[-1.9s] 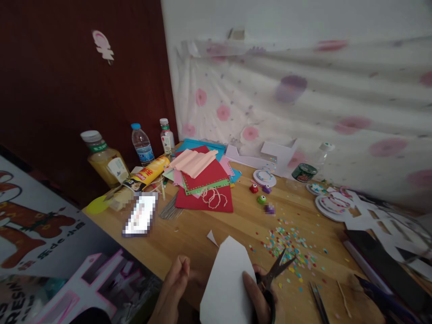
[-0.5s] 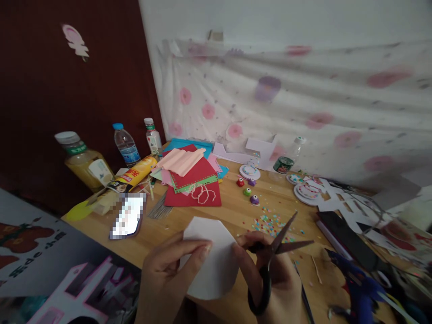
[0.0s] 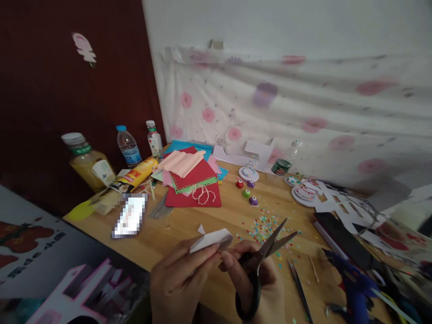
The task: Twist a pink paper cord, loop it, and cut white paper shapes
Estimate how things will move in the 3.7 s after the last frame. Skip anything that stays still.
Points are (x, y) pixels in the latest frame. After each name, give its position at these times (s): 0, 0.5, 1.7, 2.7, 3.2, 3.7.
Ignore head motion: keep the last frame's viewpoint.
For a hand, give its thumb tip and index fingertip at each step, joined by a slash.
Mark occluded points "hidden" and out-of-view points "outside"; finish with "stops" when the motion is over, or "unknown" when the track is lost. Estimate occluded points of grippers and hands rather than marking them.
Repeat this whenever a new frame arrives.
white paper cutout: (211, 240) (211, 243) (212, 255) (207, 257) (209, 252) (175, 247)
black-handled scissors: (261, 257) (255, 252) (245, 248) (247, 251) (251, 253) (230, 249)
left hand: (215, 252)/(221, 247) (211, 252)/(220, 249) (144, 222)/(137, 210) (174, 246)/(168, 256) (187, 250)/(186, 256) (164, 244)/(157, 230)
right hand: (224, 251)/(230, 255) (224, 250)/(232, 256) (225, 244)/(236, 252) (222, 241)/(232, 254) (224, 240)/(236, 253) (212, 251)/(212, 253)

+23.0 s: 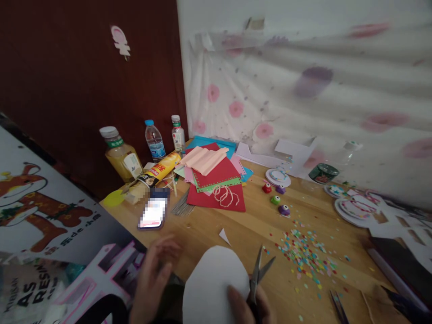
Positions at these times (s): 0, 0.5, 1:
white paper cutout: hidden (206, 259) (220, 267)
black-handled scissors: hidden (252, 280) (257, 290)
left hand: (171, 258)/(171, 241) (206, 263)/(199, 253) (222, 272)/(211, 260)

